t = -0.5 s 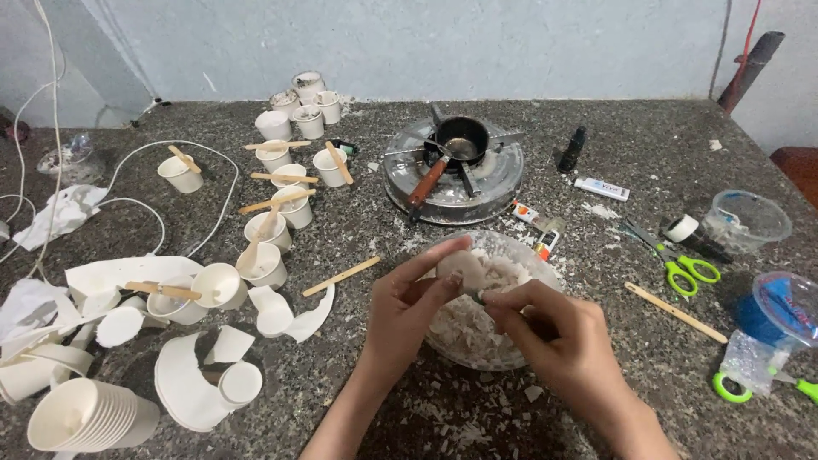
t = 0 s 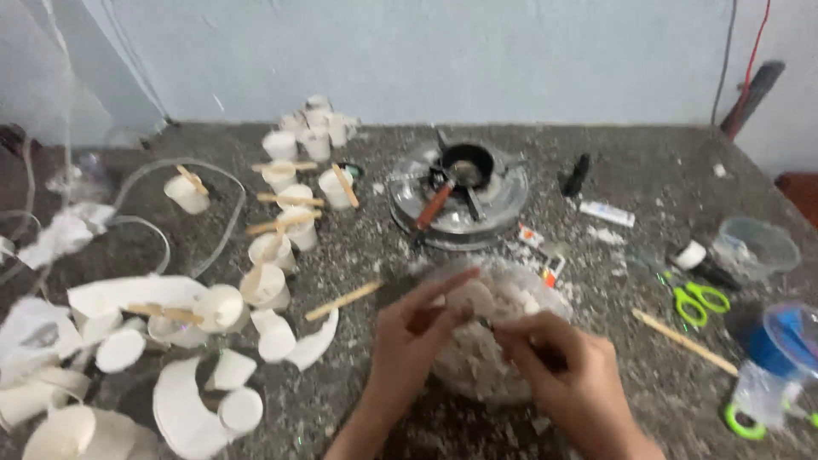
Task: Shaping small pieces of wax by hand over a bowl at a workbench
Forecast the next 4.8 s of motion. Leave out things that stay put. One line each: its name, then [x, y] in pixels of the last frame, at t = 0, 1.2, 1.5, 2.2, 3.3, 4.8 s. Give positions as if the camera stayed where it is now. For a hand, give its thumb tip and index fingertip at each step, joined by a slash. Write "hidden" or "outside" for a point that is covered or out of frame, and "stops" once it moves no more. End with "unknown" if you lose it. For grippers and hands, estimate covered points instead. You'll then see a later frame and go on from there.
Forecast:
small metal blade: [487, 323] [498, 307] [491, 320] [483, 322] [546, 277] [482, 320]
right hand: [510, 343]/[502, 334] [508, 330]/[508, 320] [500, 340]/[497, 329] [500, 342]/[497, 329] [563, 295]/[557, 287] [495, 342]/[492, 327]

